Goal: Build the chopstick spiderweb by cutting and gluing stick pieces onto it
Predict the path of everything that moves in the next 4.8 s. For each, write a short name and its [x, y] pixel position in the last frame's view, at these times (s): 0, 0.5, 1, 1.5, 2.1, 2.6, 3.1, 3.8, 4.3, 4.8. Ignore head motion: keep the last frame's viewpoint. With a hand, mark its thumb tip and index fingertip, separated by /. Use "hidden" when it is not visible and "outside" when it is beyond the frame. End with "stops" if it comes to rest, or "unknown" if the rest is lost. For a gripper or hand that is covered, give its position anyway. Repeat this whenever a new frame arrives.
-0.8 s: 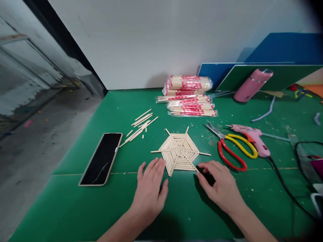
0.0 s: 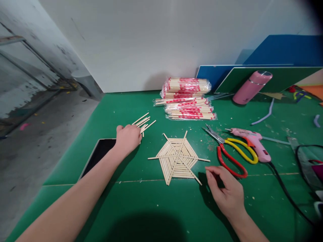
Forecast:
long wooden chopstick: [141, 132] [142, 133] [136, 128] [137, 133] [162, 152] [150, 140] [144, 139] [141, 141] stops
medium wooden chopstick piece: hidden hidden hidden hidden [171, 147] [176, 167] [183, 176] [182, 181] [180, 197] [178, 180]
left hand: [139, 134]/[138, 139] [143, 133]/[140, 131] [138, 128]/[136, 130] [142, 133]/[140, 130] [164, 162]/[161, 165] [154, 140]/[153, 149] [147, 141]/[146, 141] [177, 184]/[184, 183] [171, 199]/[176, 196] [168, 186]/[172, 183]
right hand: [208, 175]/[206, 170] [207, 174]/[205, 171] [207, 175]/[204, 171] [206, 175]/[202, 172] [199, 172]/[195, 164] [194, 157]/[189, 158] [203, 162]/[197, 163] [197, 183]/[191, 178] [202, 200]/[195, 192] [203, 183]/[198, 177]

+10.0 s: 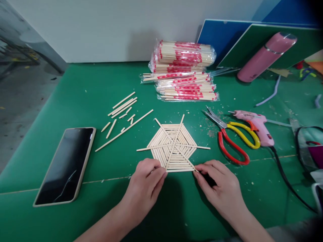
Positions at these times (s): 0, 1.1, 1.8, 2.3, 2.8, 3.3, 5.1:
red and yellow scissors: [232, 131] [232, 131] [232, 131] [232, 131] [232, 131] [232, 131] [226, 179]
medium wooden chopstick piece: [175, 171] [176, 170] [176, 170] [176, 170] [175, 170] [176, 170] [164, 140]
left hand: [163, 175]/[167, 176] [163, 173]/[168, 176] [163, 172]/[168, 175] [163, 172]/[167, 176] [163, 172]/[167, 175] [164, 172]/[168, 173] [157, 156]/[157, 162]
right hand: [199, 173]/[195, 169] [198, 173]/[194, 169] [198, 172]/[195, 169] [198, 173]/[195, 169] [199, 173]/[195, 169] [199, 172]/[195, 169] [229, 196]/[217, 162]

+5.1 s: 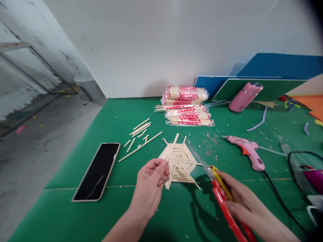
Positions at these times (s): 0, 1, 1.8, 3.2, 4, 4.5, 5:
red and yellow scissors: [220, 190] [203, 187] [204, 190] [206, 191] [206, 193] [207, 196] [208, 197]
medium wooden chopstick piece: [171, 152] [189, 160] [193, 163] [197, 167] [197, 168] [197, 169] [197, 172]
left hand: [167, 162]/[166, 166] [178, 169]/[178, 168] [184, 172]/[183, 172] [187, 176]/[185, 176] [185, 177]/[185, 178] [186, 179]/[185, 180] [186, 182]/[187, 182]
right hand: [221, 201]/[213, 175] [201, 204]/[199, 182] [201, 204]/[199, 189] [202, 208]/[203, 190] [202, 210]/[203, 191] [204, 210]/[204, 198] [203, 214]/[205, 198]

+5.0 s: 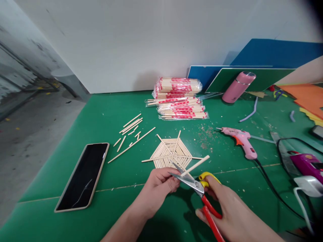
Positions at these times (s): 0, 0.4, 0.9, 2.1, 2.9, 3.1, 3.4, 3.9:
red and yellow scissors: [204, 192] [204, 191] [205, 193] [220, 149] stops
medium wooden chopstick piece: [193, 167] [193, 166] [192, 167] [186, 174] [183, 202] [183, 197] [196, 236] [197, 166]
left hand: [182, 179]/[183, 179] [182, 178]/[183, 180] [183, 180]/[181, 181] [176, 180]/[180, 179] [173, 208]/[179, 202] [172, 206]/[178, 197] [187, 234]/outside [139, 157]/[139, 155]
right hand: [200, 209]/[202, 193] [200, 209]/[202, 192] [202, 208]/[204, 195] [197, 176]/[192, 164] [190, 203]/[182, 203] [189, 201]/[181, 199] [196, 235]/outside [199, 169]/[191, 165]

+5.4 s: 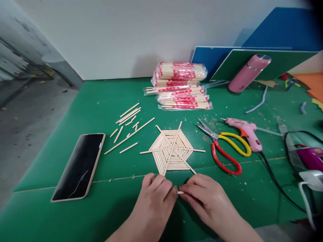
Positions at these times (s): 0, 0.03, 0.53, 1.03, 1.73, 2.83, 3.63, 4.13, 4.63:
pink hot glue gun: [247, 130] [247, 130] [247, 128] [266, 123] [206, 173] [200, 173] [200, 174] [204, 173] [202, 175]
medium wooden chopstick piece: [181, 192] [181, 192] [188, 189] [180, 190] [175, 188] stops
left hand: [173, 196]/[176, 196] [173, 196]/[176, 197] [176, 193]/[183, 191] [170, 192]/[176, 190] [167, 192]/[172, 186] stops
right hand: [185, 194]/[179, 195] [185, 195]/[179, 196] [249, 136]/[255, 133] [256, 135]/[259, 133] [212, 191]/[205, 180] [207, 191]/[200, 178] [206, 191]/[201, 184] [210, 193]/[203, 178] [208, 194]/[201, 177]

